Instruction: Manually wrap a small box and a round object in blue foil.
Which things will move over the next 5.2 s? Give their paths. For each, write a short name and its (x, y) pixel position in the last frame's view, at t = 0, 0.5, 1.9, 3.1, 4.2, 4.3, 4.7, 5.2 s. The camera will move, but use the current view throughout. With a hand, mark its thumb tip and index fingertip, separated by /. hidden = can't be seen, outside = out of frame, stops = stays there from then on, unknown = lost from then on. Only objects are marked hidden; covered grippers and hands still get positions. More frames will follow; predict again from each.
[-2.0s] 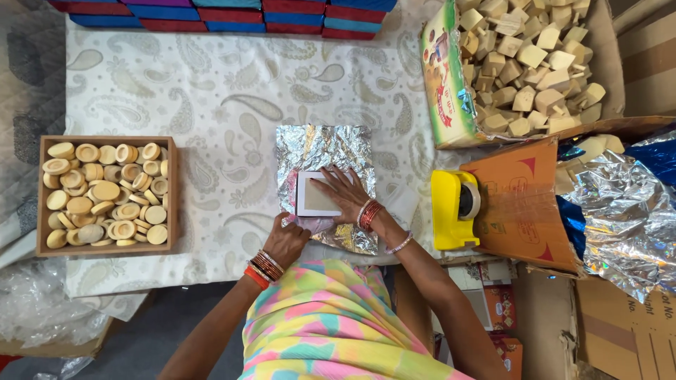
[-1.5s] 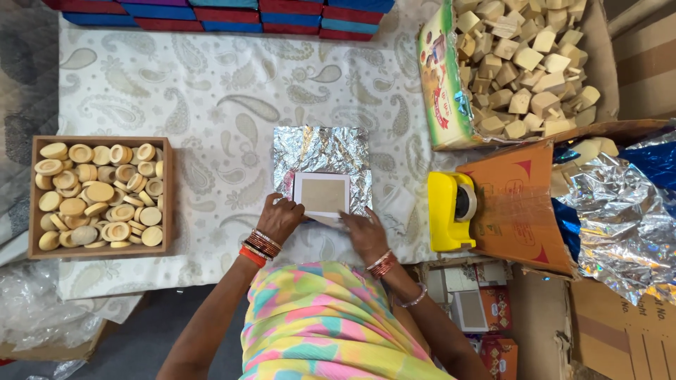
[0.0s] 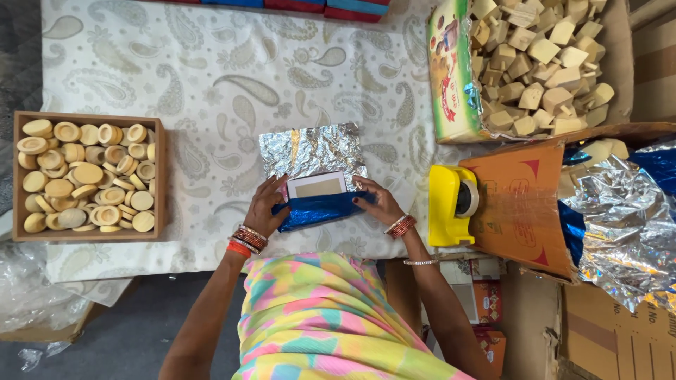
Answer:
small pink and white box: (317, 190) (315, 183) (320, 178) (317, 174) hidden hidden hidden hidden
blue and silver foil sheet: (315, 172) (313, 172) (317, 168) (315, 167) (323, 189) (324, 189) (323, 190) (319, 195)
left hand: (287, 210)/(280, 207) (287, 205)/(291, 182) (307, 194)/(306, 180) (308, 191)/(295, 158) (296, 191)/(265, 147) (297, 190)/(265, 149) (298, 193)/(295, 185) (279, 205)/(282, 202)
right hand: (355, 202)/(353, 189) (350, 190)/(345, 177) (323, 213)/(313, 192) (303, 138)/(305, 131) (322, 199)/(321, 197) stops

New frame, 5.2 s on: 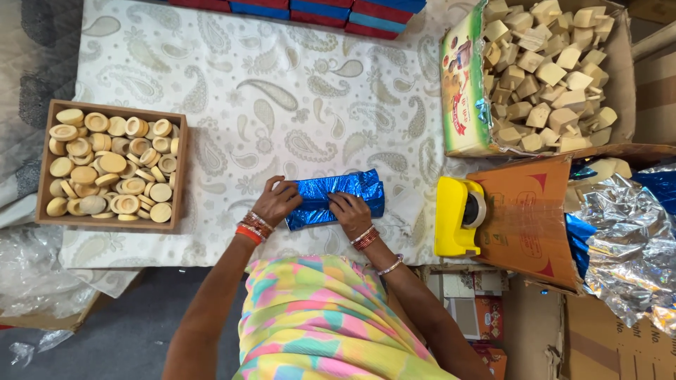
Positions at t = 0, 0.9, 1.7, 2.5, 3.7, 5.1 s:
left hand: (293, 204)/(296, 201) (325, 195)/(322, 189) (323, 200)/(328, 192) (325, 197)/(326, 194) (327, 193)/(328, 194) (334, 198)/(328, 194)
right hand: (334, 206)/(333, 204) (331, 209)/(329, 207) (370, 186)/(357, 174) (344, 219)/(334, 210) (331, 231)/(320, 216) (369, 202)/(361, 191)

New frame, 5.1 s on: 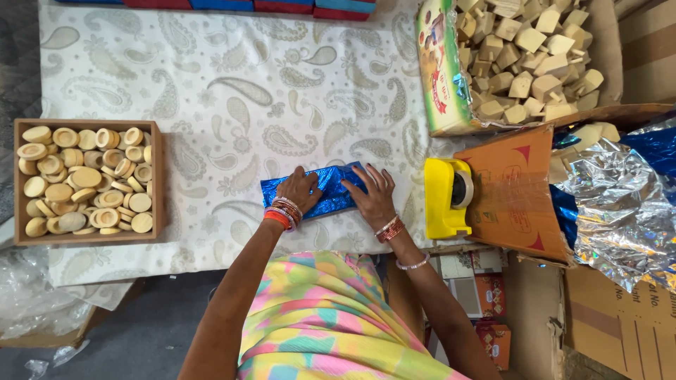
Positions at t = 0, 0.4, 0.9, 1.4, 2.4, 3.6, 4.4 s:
blue and silver foil sheet: (322, 191) (318, 191) (316, 190) (316, 189) (317, 191) (325, 195) (314, 171)
left hand: (319, 191)/(313, 188) (319, 191)/(312, 188) (329, 196)/(313, 184) (330, 198)/(314, 182) (311, 190)/(302, 165) (294, 224)/(297, 202) (296, 190)/(278, 169)
right hand: (353, 192)/(344, 181) (349, 194)/(344, 193) (348, 198)/(343, 195) (354, 208)/(343, 200) (324, 226)/(326, 201) (361, 214)/(348, 196) (332, 187)/(338, 177)

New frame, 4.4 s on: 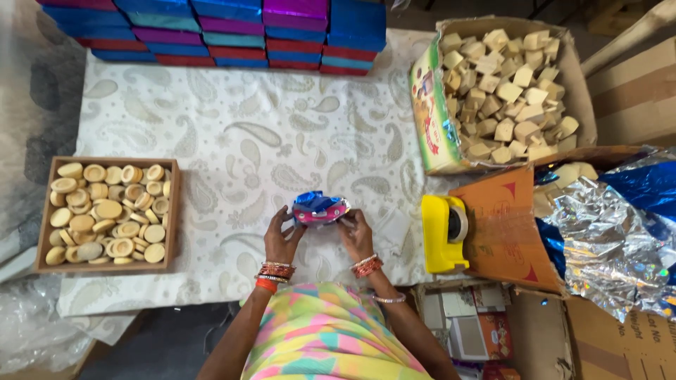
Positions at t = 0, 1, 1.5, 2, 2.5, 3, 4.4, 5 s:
left hand: (303, 226)/(287, 206) (307, 227)/(291, 209) (308, 228)/(310, 214) (306, 221)/(309, 213) (308, 226)/(311, 213) (311, 226)/(311, 221) (311, 236)/(308, 213) (307, 233)/(309, 221)
right hand: (337, 224)/(342, 215) (322, 213)/(313, 181) (319, 195)/(321, 192) (383, 203)/(381, 189) (337, 241)/(346, 211) (358, 214)/(338, 199) (330, 246)/(346, 214) (328, 237)/(324, 221)

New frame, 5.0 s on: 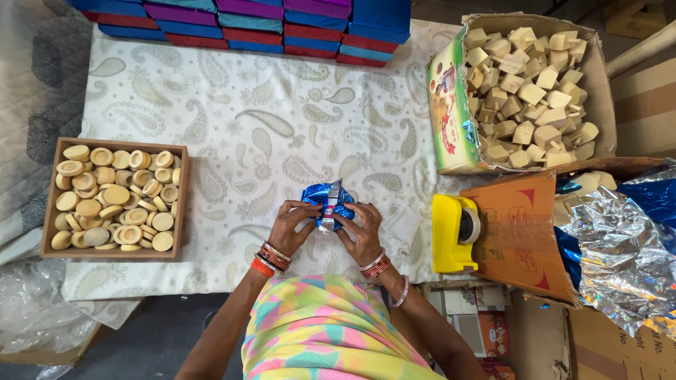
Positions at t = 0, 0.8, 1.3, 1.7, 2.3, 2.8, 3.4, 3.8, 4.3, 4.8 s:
right hand: (337, 231)/(335, 215) (340, 218)/(336, 209) (357, 194)/(362, 177) (336, 204)/(333, 180) (341, 209)/(325, 200) (343, 206)/(331, 205) (349, 229)/(332, 201) (339, 225)/(338, 216) (337, 225)/(338, 217) (337, 216)/(339, 212)

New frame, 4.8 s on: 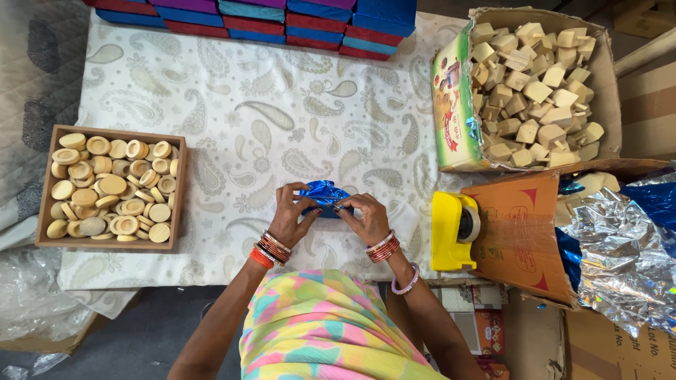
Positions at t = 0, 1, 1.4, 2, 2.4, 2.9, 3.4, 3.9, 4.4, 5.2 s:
blue and silver foil sheet: (324, 198) (324, 200) (324, 203) (322, 209) (321, 210) (322, 210) (323, 210) (323, 213) (322, 214) (320, 217)
left hand: (318, 213)/(316, 203) (321, 216)/(320, 203) (320, 216)/(317, 209) (319, 236)/(317, 231) (317, 233)/(311, 223) (324, 236)/(307, 221) (323, 232)/(307, 224) (322, 233)/(302, 225) (320, 229)/(293, 216) (306, 209)/(300, 219)
right hand: (338, 210)/(341, 206) (338, 214)/(338, 208) (337, 217)/(338, 212) (334, 236)/(336, 230) (334, 234)/(336, 232) (335, 231)/(337, 229) (334, 234)/(338, 234) (330, 242)/(335, 240) (335, 237)/(337, 235) (338, 241)/(346, 222)

